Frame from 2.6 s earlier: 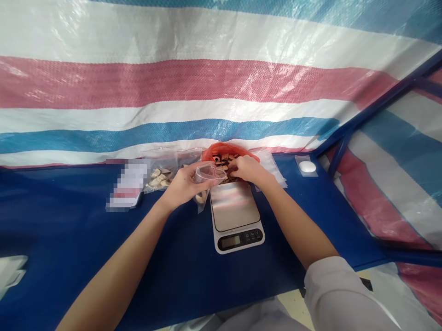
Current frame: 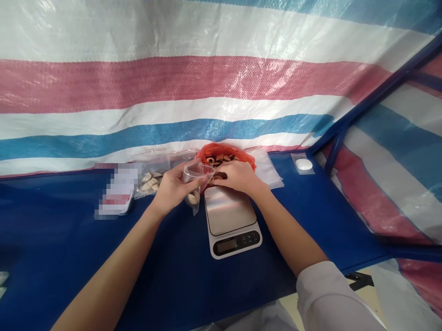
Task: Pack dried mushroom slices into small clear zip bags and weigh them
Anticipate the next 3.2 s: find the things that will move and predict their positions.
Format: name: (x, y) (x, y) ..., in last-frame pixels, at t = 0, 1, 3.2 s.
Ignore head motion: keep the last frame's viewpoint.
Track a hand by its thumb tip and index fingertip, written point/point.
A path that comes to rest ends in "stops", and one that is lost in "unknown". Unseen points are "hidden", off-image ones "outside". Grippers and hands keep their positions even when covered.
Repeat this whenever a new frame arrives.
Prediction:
pinch of dark brown dried slices: (221, 176) (224, 173) (228, 167)
right hand: (211, 180)/(214, 177) (217, 175)/(215, 172) (216, 171)/(213, 172)

